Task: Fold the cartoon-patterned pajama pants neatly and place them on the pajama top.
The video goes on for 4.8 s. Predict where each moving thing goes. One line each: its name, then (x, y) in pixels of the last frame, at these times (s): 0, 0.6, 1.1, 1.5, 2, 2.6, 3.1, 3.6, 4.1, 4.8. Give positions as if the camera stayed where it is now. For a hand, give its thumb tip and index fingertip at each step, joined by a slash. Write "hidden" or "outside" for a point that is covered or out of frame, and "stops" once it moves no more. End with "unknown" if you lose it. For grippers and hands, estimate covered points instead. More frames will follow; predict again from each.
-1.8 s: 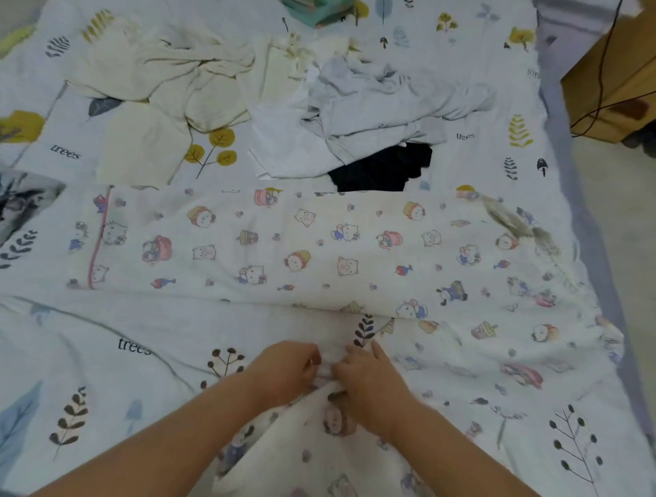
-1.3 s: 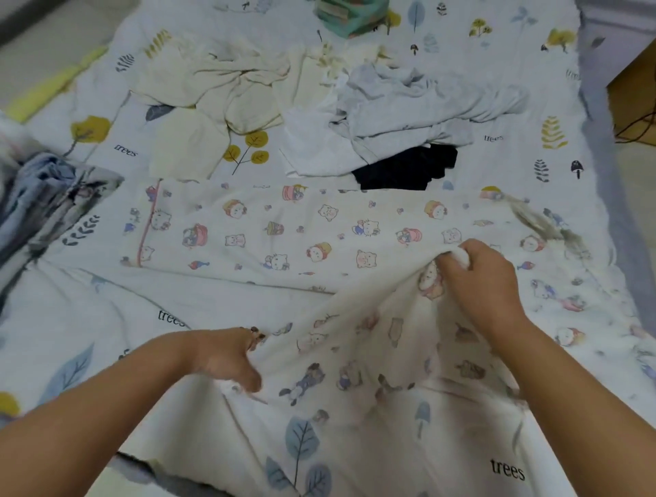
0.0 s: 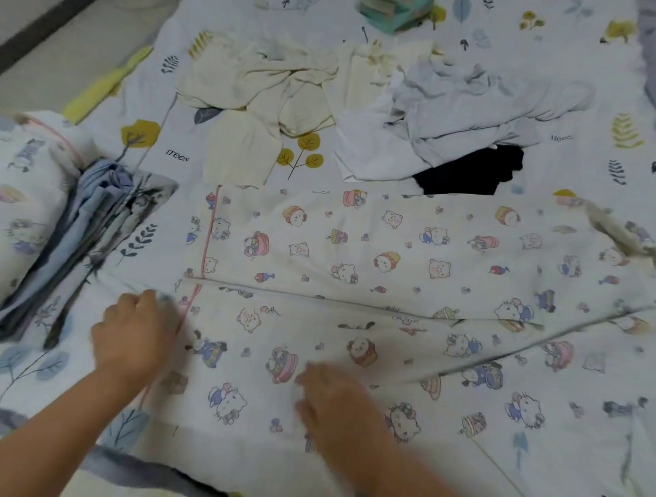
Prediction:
cartoon-patterned pajama pants: (390, 313) (390, 312) (389, 310) (405, 317) (480, 293) (463, 268) (465, 278) (497, 275) (506, 276) (527, 268)
left hand: (165, 321)/(148, 307) (275, 316)/(278, 299) (505, 400)/(521, 376) (549, 437)/(541, 376) (596, 356)/(588, 371) (500, 215)/(486, 214) (506, 227)/(501, 230) (523, 221)/(517, 228) (541, 227)/(553, 224) (556, 228)/(550, 217)
right hand: (300, 399)/(295, 399) (458, 369)/(469, 325) outside outside/(653, 367) outside (643, 291)/(627, 287) (625, 296)/(618, 287) outside (649, 250)/outside outside

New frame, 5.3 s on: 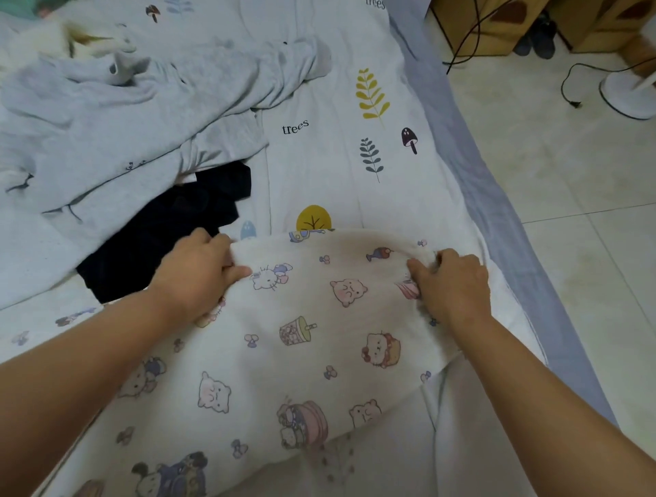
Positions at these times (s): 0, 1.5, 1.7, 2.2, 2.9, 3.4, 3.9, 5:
cartoon-patterned pajama pants: (251, 364) (180, 423) (122, 449) outside outside outside outside (122, 465)
left hand: (247, 266)/(224, 254) (138, 464)/(134, 443) outside outside outside outside outside outside
right hand: (412, 257)/(434, 258) (292, 399)/(277, 380) (227, 460)/(202, 434) (44, 443)/(9, 439) outside outside outside (63, 459)/(101, 387)

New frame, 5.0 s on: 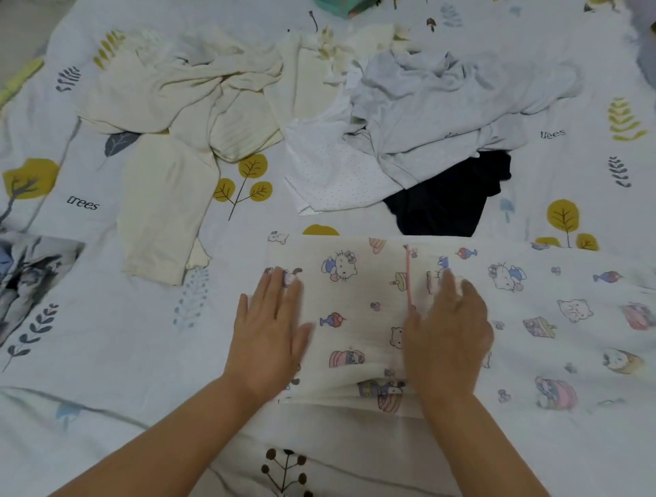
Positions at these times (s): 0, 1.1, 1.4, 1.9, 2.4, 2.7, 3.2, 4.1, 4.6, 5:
cartoon-patterned pajama pants: (482, 323) (470, 331) (475, 330) (412, 323) (354, 325) (360, 325) (404, 329) (397, 320) (367, 322) (362, 320)
left hand: (308, 317)/(293, 285) (346, 363)/(345, 336) (364, 336)/(354, 309) (297, 209)/(353, 242) (276, 293)/(269, 299) (341, 281)/(344, 261) (409, 213)/(404, 219) (448, 210)/(440, 214) (346, 276)/(329, 245) (314, 310)/(301, 269)
right hand: (417, 311)/(448, 274) (649, 340)/(631, 358) outside (328, 344)/(343, 296) (411, 431)/(432, 366) (463, 380)/(451, 347) (506, 402)/(509, 407) (479, 348)/(480, 347) (406, 328)/(422, 290) (383, 359)/(386, 324)

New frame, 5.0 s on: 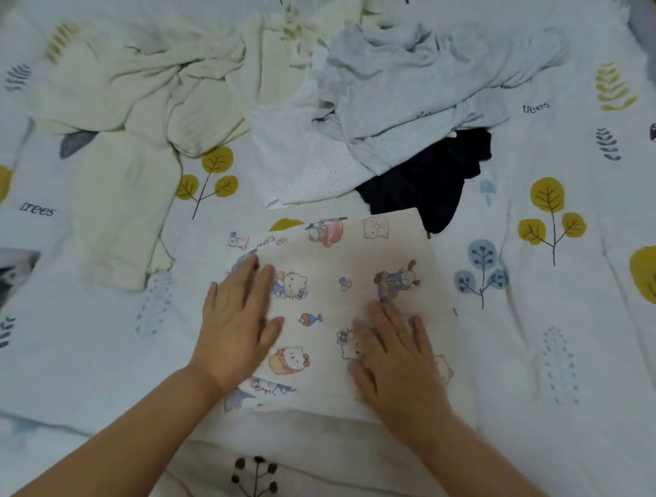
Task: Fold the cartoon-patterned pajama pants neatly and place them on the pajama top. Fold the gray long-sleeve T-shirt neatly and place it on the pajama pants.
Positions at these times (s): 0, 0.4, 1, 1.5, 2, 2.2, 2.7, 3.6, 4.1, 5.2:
cartoon-patterned pajama pants: (333, 318) (251, 348) hidden hidden hidden hidden hidden hidden hidden hidden
left hand: (281, 310)/(267, 267) (260, 305)/(238, 253) outside unknown
right hand: (355, 358)/(360, 320) (394, 320)/(419, 282) (310, 272)/(301, 193) unknown

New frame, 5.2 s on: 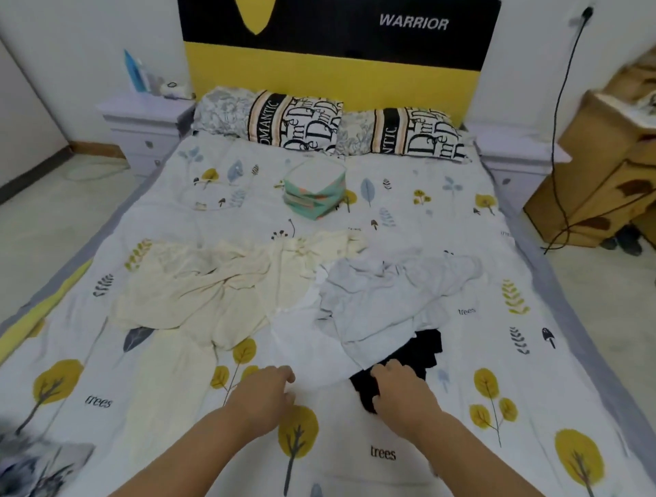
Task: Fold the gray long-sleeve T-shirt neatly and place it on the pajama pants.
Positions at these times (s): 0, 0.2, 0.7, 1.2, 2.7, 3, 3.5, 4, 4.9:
left hand: (295, 384)/(295, 366) (319, 356)/(319, 335) (333, 326)/(343, 310) (349, 289)/(334, 295) unknown
right hand: (374, 387)/(373, 368) (362, 405)/(371, 365) (368, 381)/(366, 356) (413, 310)/(409, 321) unknown

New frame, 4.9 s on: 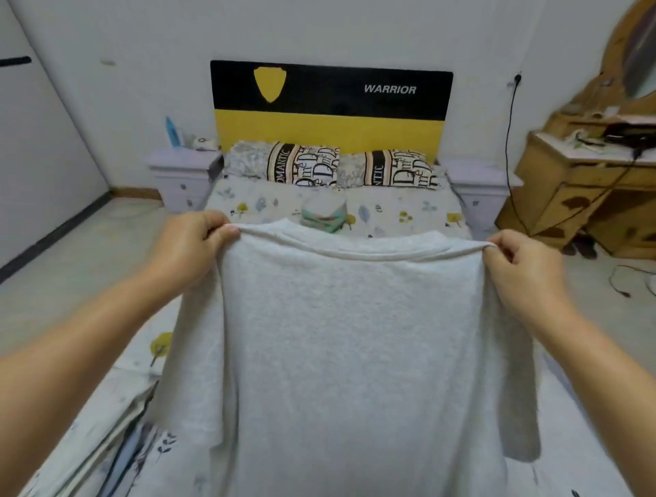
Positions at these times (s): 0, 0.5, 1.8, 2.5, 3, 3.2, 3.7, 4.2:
gray T-shirt: (354, 374) (344, 372) (340, 402) (331, 393) (340, 390) (345, 389) (343, 384) (340, 387)
left hand: (235, 225)/(227, 245) (287, 303)/(283, 312) (300, 388)/(295, 378) (256, 337)/(253, 340) (295, 389)/(295, 391) (296, 380)/(286, 383) (283, 403)/(273, 418) (270, 384)/(267, 395)
right hand: (486, 241)/(475, 250) (405, 306)/(405, 314) (360, 410)/(364, 401) (335, 378)/(332, 366) (331, 364)/(332, 360) (305, 387)/(312, 370) (320, 416)/(325, 399) (317, 342)/(320, 346)

